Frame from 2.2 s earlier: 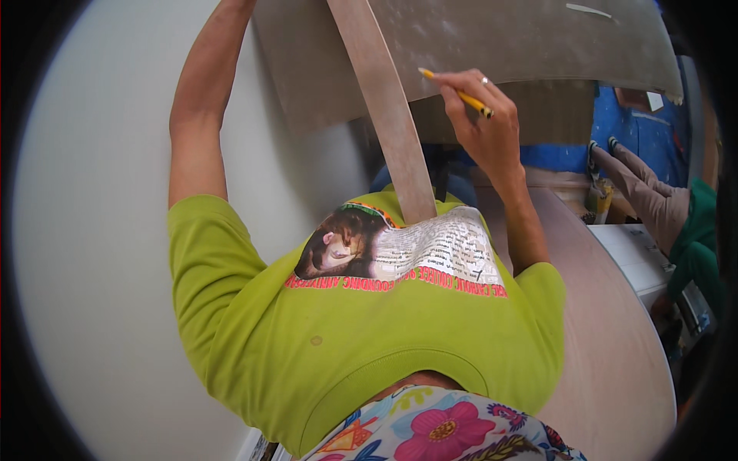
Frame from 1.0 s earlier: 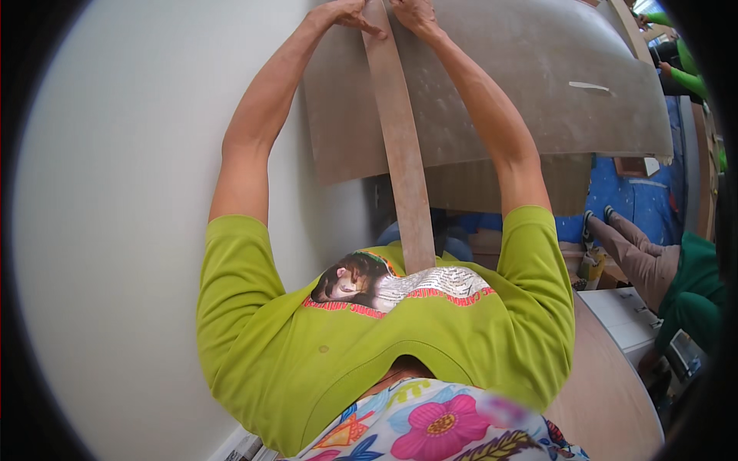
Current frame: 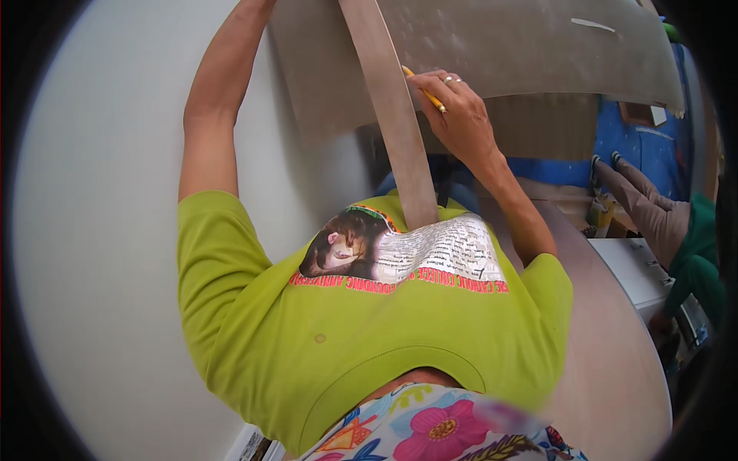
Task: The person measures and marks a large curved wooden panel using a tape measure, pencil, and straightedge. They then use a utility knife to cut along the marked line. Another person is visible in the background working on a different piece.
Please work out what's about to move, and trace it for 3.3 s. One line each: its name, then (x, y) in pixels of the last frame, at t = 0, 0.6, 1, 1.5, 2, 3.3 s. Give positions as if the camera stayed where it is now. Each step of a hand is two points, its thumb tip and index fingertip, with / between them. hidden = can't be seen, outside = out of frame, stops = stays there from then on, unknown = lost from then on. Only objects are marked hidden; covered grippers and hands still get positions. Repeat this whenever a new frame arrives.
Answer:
long wooden straightedge: (385, 81) (384, 89) (380, 76) (372, 48) (484, 25) hidden
yellow pencil: (424, 90) (434, 135) (464, 130) (420, 128) (509, 94) hidden
left hand: outside outside outside outside outside (289, 14)/(279, 5)
right hand: (424, 96)/(415, 82) (433, 139)/(428, 127) (451, 135)/(449, 137) (403, 143)/(405, 136) (490, 98)/(487, 90) unknown

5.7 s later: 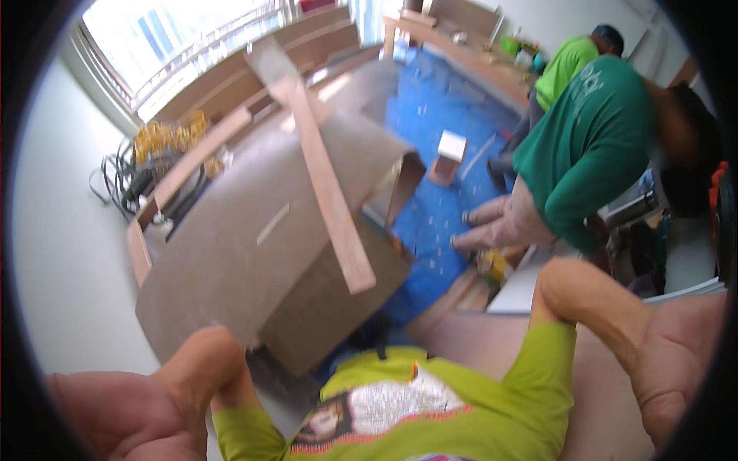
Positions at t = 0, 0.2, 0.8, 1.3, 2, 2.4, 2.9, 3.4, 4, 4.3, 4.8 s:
right hand: (692, 337)/(701, 311) (674, 328)/(680, 302) (686, 253)/(683, 229) (460, 143)/(452, 149) (429, 193)/(426, 200) (430, 201)/(429, 207) (418, 220)/(419, 219) (427, 247)/(426, 248) (439, 237)/(438, 239) (444, 231)/(443, 233) (442, 231)/(441, 234)

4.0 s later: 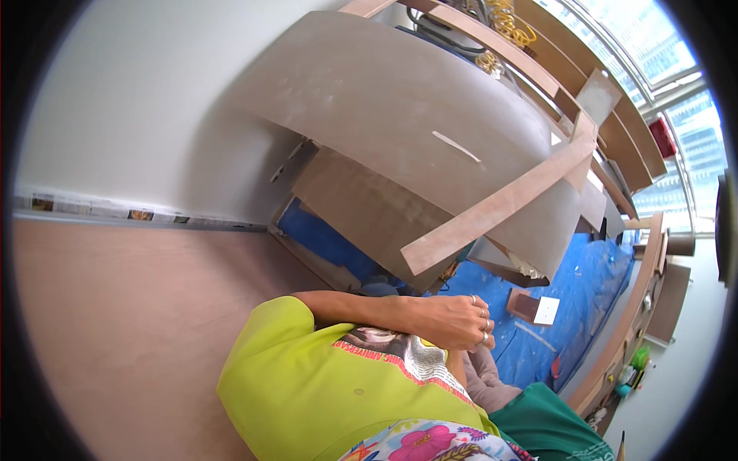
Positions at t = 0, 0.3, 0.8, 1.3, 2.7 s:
left hand: (471, 343)/(489, 343) (462, 340)/(479, 338) (455, 342)/(471, 341) (345, 148)/(351, 120) (251, 165)/(249, 164)
right hand: (465, 316)/(463, 315) (472, 321)/(469, 320) (472, 319)/(469, 318) (449, 295)/(448, 294) (463, 308)/(461, 307)

